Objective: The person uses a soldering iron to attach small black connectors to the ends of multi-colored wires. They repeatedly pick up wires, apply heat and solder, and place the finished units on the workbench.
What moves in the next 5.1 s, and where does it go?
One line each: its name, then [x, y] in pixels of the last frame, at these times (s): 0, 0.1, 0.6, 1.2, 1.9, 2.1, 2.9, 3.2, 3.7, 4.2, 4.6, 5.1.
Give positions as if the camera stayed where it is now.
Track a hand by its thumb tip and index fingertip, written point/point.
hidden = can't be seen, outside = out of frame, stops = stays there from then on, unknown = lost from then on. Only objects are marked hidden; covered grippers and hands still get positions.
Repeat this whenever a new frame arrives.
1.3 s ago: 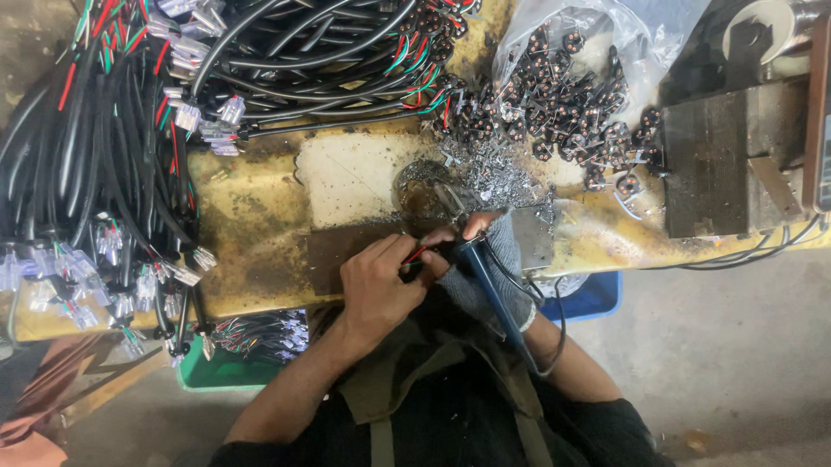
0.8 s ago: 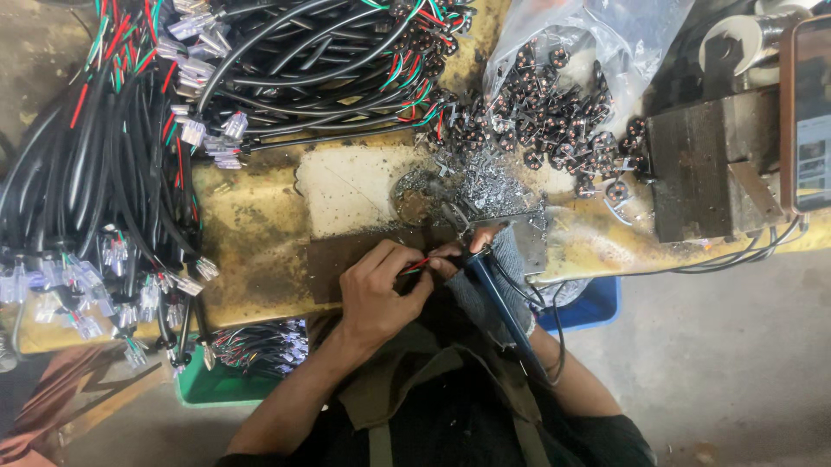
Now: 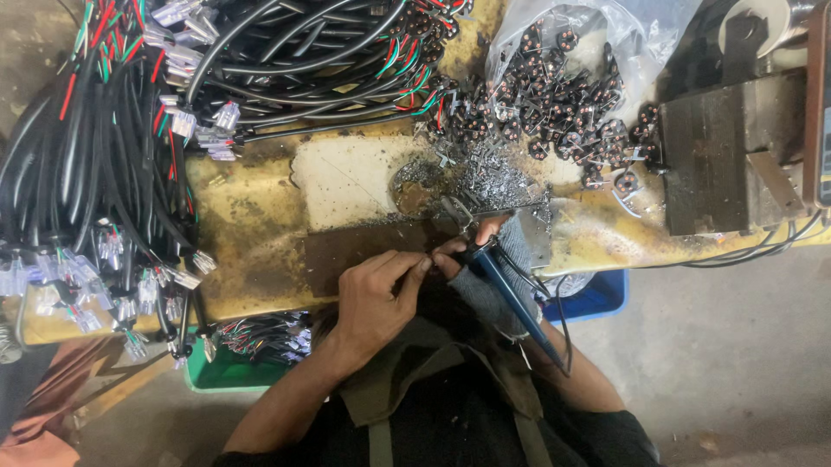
blue-handled soldering iron: [501, 284] [503, 285] [508, 281] [497, 287] [465, 294] [464, 297] [472, 297] [498, 313] [498, 335] [496, 336] [511, 330] [516, 327]
black cable with colored wires and connector: [423, 261] [424, 261] [428, 261] [404, 242] [407, 260] [415, 263] [411, 265] stops
left hand: [426, 261]/[424, 258] [428, 261]/[426, 258] [434, 267]/[433, 256] [404, 228]/[395, 237] [412, 256]/[407, 260] [422, 260]/[420, 258] [416, 265]/[409, 261] [421, 262]/[412, 262] stops
right hand: [441, 261]/[472, 243] [439, 260]/[475, 240] [442, 260]/[474, 239] [437, 258]/[469, 242] [428, 276]/[448, 256] [437, 276]/[446, 257] [455, 267]/[453, 252] [459, 275]/[473, 263] [468, 289]/[466, 293] [465, 296]/[471, 287] [466, 291]/[473, 284] [471, 289]/[479, 283]

